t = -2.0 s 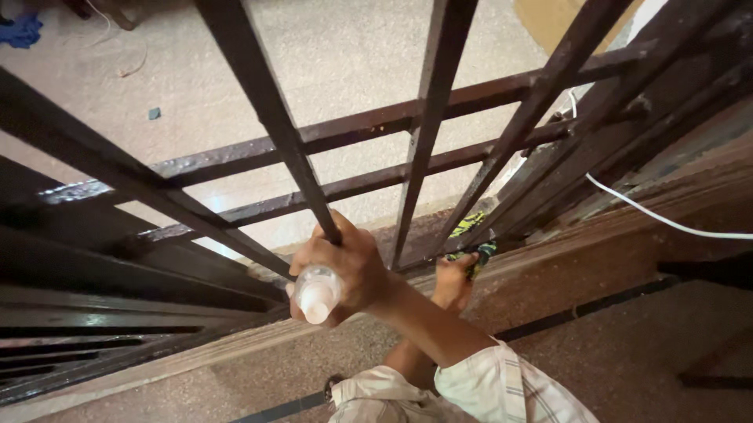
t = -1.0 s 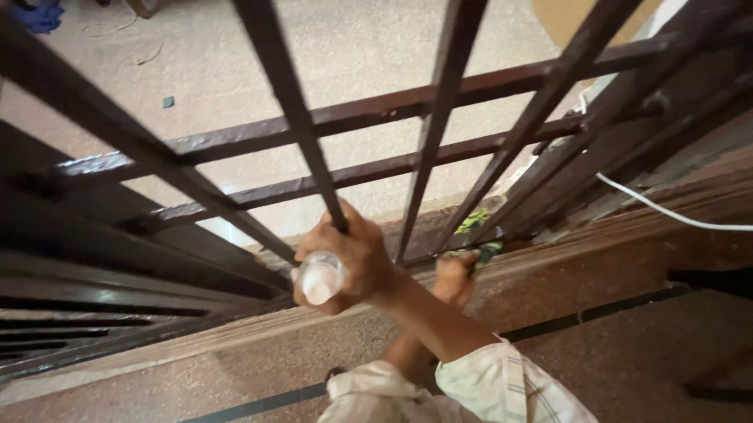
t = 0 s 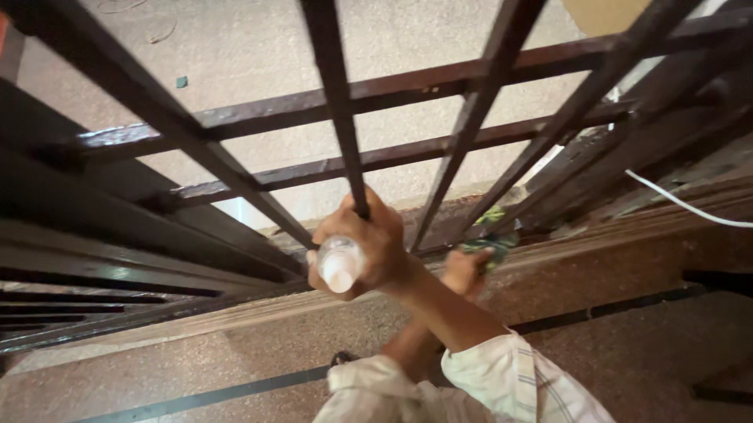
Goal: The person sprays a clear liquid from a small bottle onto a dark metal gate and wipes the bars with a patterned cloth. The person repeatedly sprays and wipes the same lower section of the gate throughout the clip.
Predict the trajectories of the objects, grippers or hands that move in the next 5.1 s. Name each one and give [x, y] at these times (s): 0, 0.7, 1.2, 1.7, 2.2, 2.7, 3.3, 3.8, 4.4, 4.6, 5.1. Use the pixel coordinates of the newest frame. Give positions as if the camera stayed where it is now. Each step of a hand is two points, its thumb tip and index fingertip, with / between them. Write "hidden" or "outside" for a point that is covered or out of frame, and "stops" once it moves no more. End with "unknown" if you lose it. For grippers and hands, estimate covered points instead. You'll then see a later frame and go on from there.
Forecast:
small clear spray bottle: [340, 262] [362, 259] [368, 260] [363, 257] [367, 257] stops
green and black patterned cloth: [489, 241] [378, 348] [415, 402] [410, 409] [417, 398] [417, 403] [412, 402] [395, 384] [380, 362] [333, 339] [331, 255]
left hand: [494, 250]/[489, 258] [381, 361]/[385, 351] [400, 415]/[406, 393] [396, 408]/[406, 385] [404, 409]/[415, 395] [402, 415]/[408, 408] [402, 404]/[407, 388] [383, 388]/[389, 369] [358, 360]/[374, 349] [329, 350]/[334, 336] [334, 279]/[330, 254]
right hand: [313, 256]/[325, 237] [330, 256]/[340, 240] [338, 259]/[342, 242] [336, 262]/[337, 243] [338, 262]/[341, 248] [336, 261]/[339, 245] [338, 260]/[342, 246] stops

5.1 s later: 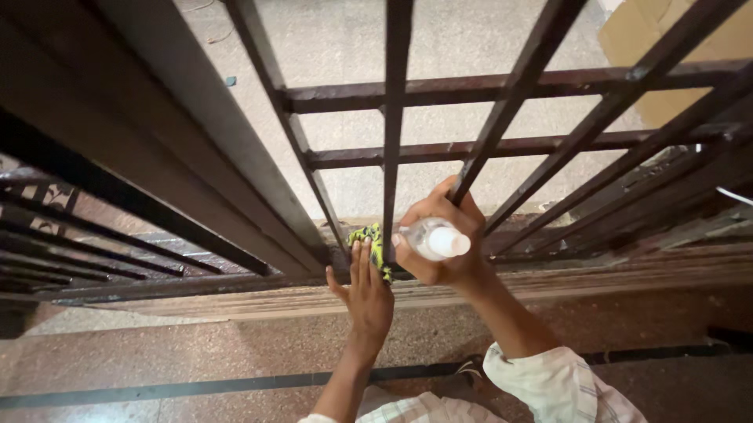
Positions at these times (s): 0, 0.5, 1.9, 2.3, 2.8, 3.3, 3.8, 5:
green and black patterned cloth: [372, 247] [368, 248] [369, 246] [370, 252] [369, 256] [369, 259] [369, 248] [354, 300]
left hand: [371, 271]/[372, 246] [371, 275]/[371, 248] [375, 273]/[374, 256] [376, 282]/[374, 248] [375, 288]/[373, 251] [375, 289]/[371, 251] [373, 278]/[370, 242] [376, 317]/[354, 293]

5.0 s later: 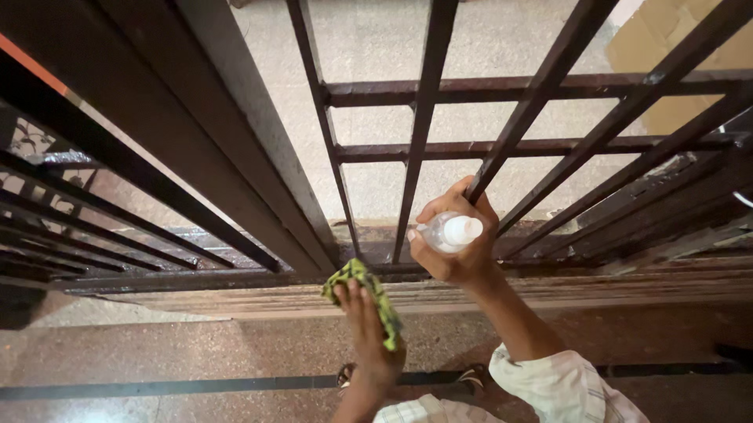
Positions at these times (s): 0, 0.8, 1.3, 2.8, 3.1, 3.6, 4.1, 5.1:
green and black patterned cloth: [365, 296] [378, 247] [381, 244] [384, 276] [368, 296] [440, 289] [512, 260] [500, 258]
left hand: [385, 314]/[366, 289] [382, 272]/[379, 243] [384, 272]/[382, 244] [388, 310]/[382, 275] [362, 299]/[366, 291] [439, 262]/[436, 250] [511, 266]/[509, 258] [473, 274]/[472, 260]

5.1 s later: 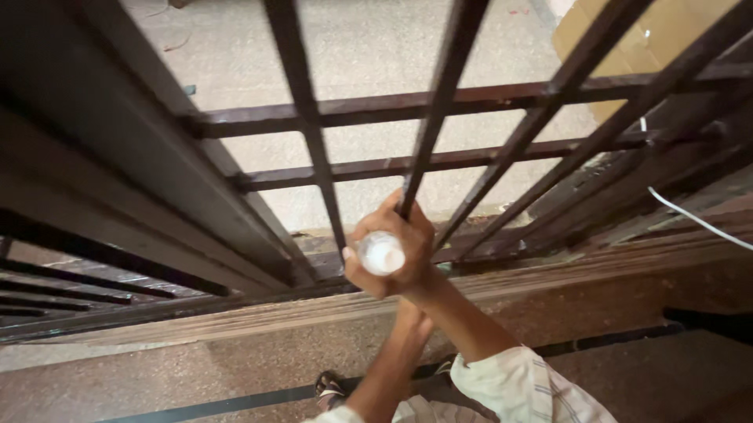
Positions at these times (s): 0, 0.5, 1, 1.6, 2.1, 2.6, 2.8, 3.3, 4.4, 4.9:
small clear spray bottle: [380, 253] [371, 253] [379, 256] [370, 264] [377, 264] [370, 263] [369, 266] [375, 268] [365, 271] [372, 266]
green and black patterned cloth: [457, 258] [451, 257] [336, 292] [485, 265] [352, 297] [397, 307] [452, 260] [476, 272] [473, 273] [382, 306]
left hand: [432, 277]/[430, 262] [442, 267]/[441, 253] [346, 297]/[338, 285] [488, 288]/[485, 281] [364, 289]/[360, 275] [390, 283]/[397, 269] [447, 276]/[451, 277] [479, 278]/[475, 285] [469, 277]/[468, 269] [364, 280]/[377, 267]
right hand: [352, 254]/[360, 238] [348, 256]/[352, 240] [352, 255]/[358, 237] [347, 258]/[354, 245] [348, 261]/[356, 243] [343, 262]/[351, 244] [350, 260]/[354, 245] [350, 264]/[355, 247] [345, 264]/[349, 251] [344, 267]/[351, 246]

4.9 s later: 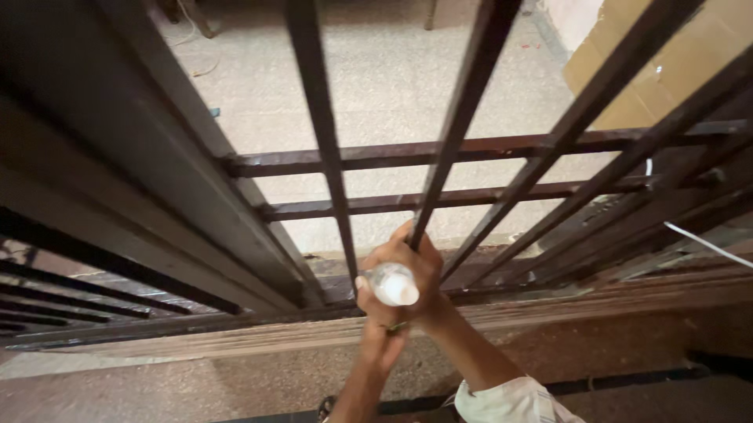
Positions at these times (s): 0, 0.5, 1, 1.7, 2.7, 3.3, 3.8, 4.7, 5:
green and black patterned cloth: [397, 327] [361, 318] [504, 287] [346, 306] [451, 287] [399, 331] [500, 294] [485, 287] [480, 285]
left hand: [380, 299]/[393, 286] [366, 306]/[372, 290] [504, 293]/[501, 296] [351, 317]/[349, 309] [424, 296]/[430, 289] [385, 298]/[396, 288] [503, 296]/[501, 299] [393, 299]/[388, 295] [485, 302]/[481, 297]
right hand: [366, 284]/[374, 264] [367, 280]/[374, 263] [369, 277]/[377, 261] [373, 275]/[384, 260] [368, 269]/[380, 258] [366, 266]/[378, 251] [364, 266]/[378, 254] [365, 264]/[379, 253] [355, 265]/[371, 254]

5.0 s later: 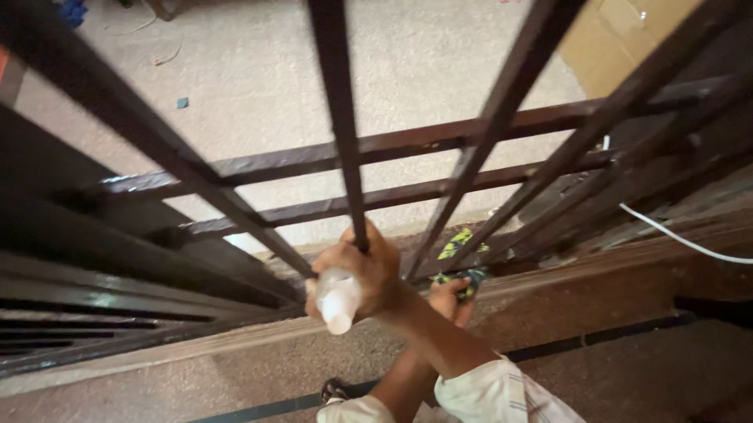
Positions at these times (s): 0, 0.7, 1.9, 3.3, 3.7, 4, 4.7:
small clear spray bottle: [338, 300] [364, 294] [410, 365] [453, 338] [455, 322] [360, 360] [356, 372]
green and black patterned cloth: [460, 268] [339, 313] [319, 317] [368, 331] [368, 328] [370, 317] [354, 317]
left hand: [466, 285]/[461, 280] [344, 309]/[342, 295] [327, 329]/[319, 312] [367, 351]/[362, 331] [367, 351]/[364, 330] [366, 350]/[363, 331] [355, 340]/[355, 323]
right hand: [306, 278]/[321, 264] [322, 267]/[331, 264] [392, 385]/[402, 351] [445, 335]/[457, 313] [442, 324]/[454, 303] [352, 358]/[346, 336] [351, 373]/[352, 364]

